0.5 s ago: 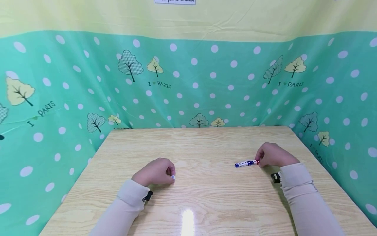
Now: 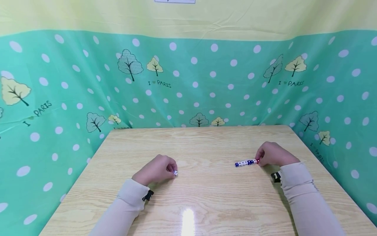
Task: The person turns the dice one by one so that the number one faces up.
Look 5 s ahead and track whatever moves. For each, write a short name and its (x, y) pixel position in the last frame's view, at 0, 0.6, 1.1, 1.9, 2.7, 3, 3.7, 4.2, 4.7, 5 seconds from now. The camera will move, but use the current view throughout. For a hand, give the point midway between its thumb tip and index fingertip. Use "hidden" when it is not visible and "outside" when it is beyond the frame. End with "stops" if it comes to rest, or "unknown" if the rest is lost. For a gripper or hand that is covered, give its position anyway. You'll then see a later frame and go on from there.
small white die: (176, 173) (177, 175) (176, 175) (176, 174) (178, 175) (180, 176) (178, 176) (178, 176) (183, 174) (193, 171)
left hand: (173, 177) (175, 178) (174, 179) (173, 177) (175, 179) (176, 179) (174, 180) (173, 179) (180, 178) (190, 175)

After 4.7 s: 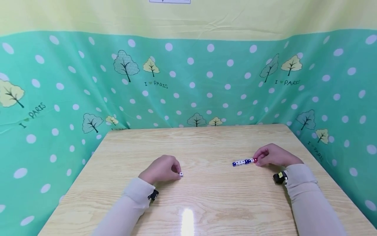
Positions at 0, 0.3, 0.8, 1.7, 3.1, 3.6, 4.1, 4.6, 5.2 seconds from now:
small white die: (181, 174) (191, 171) (209, 167) (229, 165) stops
left hand: (177, 178) (187, 175) (205, 171) (226, 169) stops

